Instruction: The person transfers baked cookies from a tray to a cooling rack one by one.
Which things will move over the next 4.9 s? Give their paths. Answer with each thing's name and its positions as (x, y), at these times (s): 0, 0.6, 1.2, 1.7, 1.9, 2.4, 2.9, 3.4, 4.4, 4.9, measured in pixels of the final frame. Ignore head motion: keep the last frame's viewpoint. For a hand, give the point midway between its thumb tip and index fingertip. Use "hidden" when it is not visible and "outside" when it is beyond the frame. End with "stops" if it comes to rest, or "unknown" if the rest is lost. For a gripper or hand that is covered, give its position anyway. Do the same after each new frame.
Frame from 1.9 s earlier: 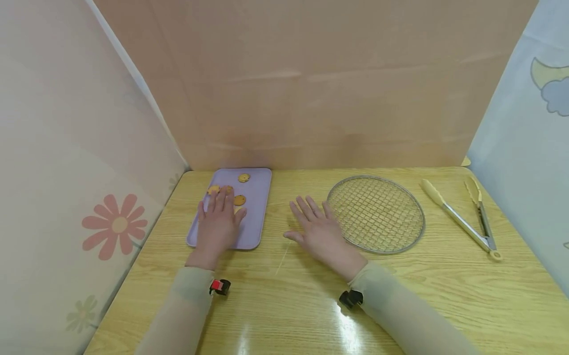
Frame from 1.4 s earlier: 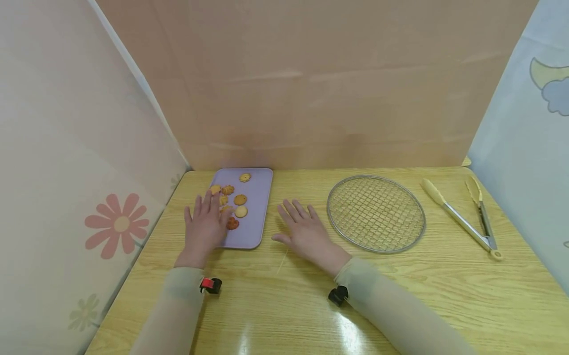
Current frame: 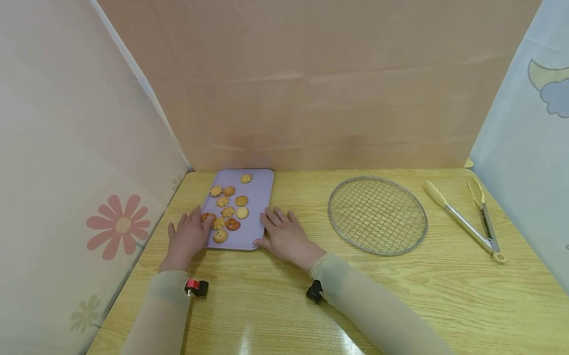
purple tray: (234, 208) (237, 208) (249, 207) (261, 207) (267, 207) (278, 207) (286, 207) stops
left hand: (207, 213) (208, 214) (220, 214) (232, 214) (238, 215) (248, 216) (256, 216) (258, 217) (254, 219) (254, 220)
right hand: (260, 230) (265, 230) (277, 229) (291, 230) (297, 230) unknown

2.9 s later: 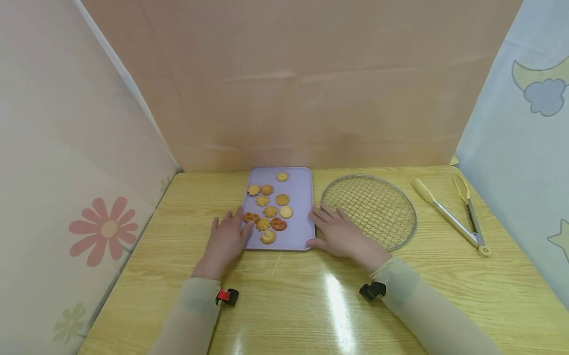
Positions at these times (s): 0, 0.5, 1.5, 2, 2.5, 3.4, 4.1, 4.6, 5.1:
right hand: (312, 229) (318, 229) (360, 206) (384, 199) (413, 194) (460, 198) (465, 211) (470, 214) (471, 220)

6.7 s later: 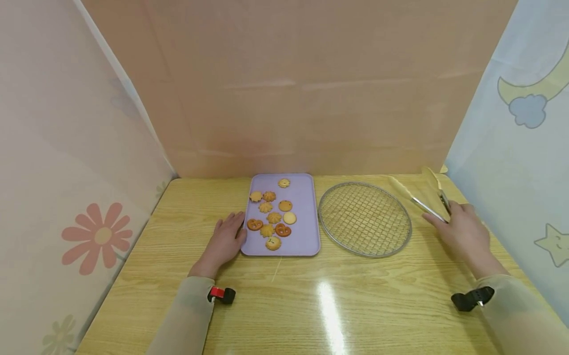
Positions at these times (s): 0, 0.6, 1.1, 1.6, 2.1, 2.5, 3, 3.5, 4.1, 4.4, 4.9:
yellow-tipped metal tongs: (435, 205) (419, 201) (400, 197) (378, 196) (355, 191) (339, 189) (325, 189) (317, 189) stops
right hand: (446, 210) (427, 205) (406, 202) (386, 202) (363, 198) (346, 196) (333, 195) (324, 194) (320, 193) stops

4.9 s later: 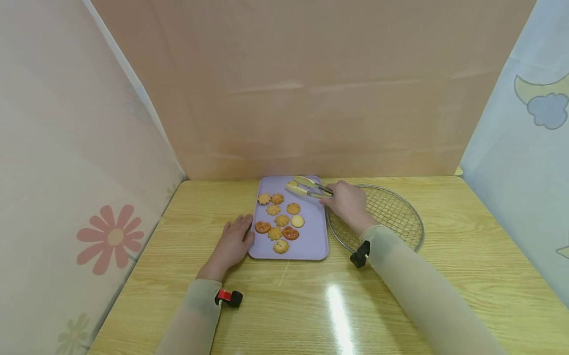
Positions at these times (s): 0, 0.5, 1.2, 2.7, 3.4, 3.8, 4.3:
yellow-tipped metal tongs: (321, 192) (321, 193) (328, 192) (371, 200) (388, 205) (392, 206) (392, 207)
round smiley cookie: (293, 184) (293, 184) (297, 183) (337, 185) (354, 190) (359, 192) (359, 194)
right hand: (328, 196) (328, 195) (335, 196) (382, 205) (400, 211) (404, 212) (404, 214)

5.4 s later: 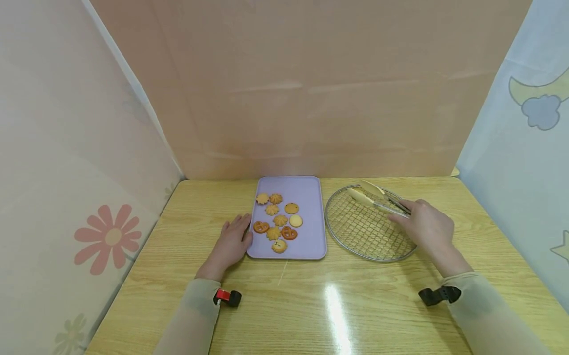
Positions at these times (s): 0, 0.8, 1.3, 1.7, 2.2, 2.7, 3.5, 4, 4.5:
yellow-tipped metal tongs: (389, 204) (359, 198) (335, 199) (319, 199) (305, 202) (296, 201) stops
right hand: (400, 211) (371, 205) (345, 205) (330, 204) (313, 206) (303, 206) stops

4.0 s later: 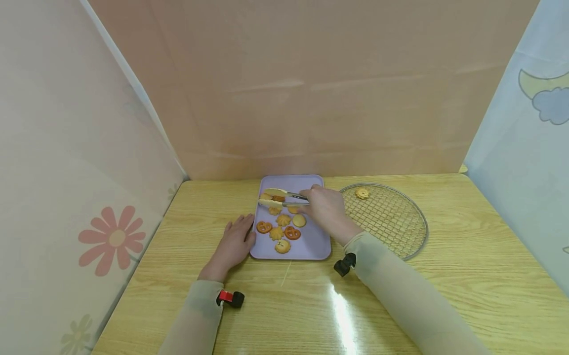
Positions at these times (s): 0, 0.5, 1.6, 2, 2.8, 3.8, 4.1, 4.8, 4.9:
yellow-tipped metal tongs: (296, 200) (296, 199) (299, 195) (301, 194) (313, 191) (338, 194) (349, 197) (371, 202) (373, 203)
flower-shaped cookie: (266, 197) (267, 197) (272, 193) (273, 191) (282, 185) (303, 184) (315, 185) (334, 188) (337, 189)
right hand: (302, 205) (303, 204) (307, 200) (308, 200) (322, 194) (348, 199) (360, 201) (382, 206) (385, 208)

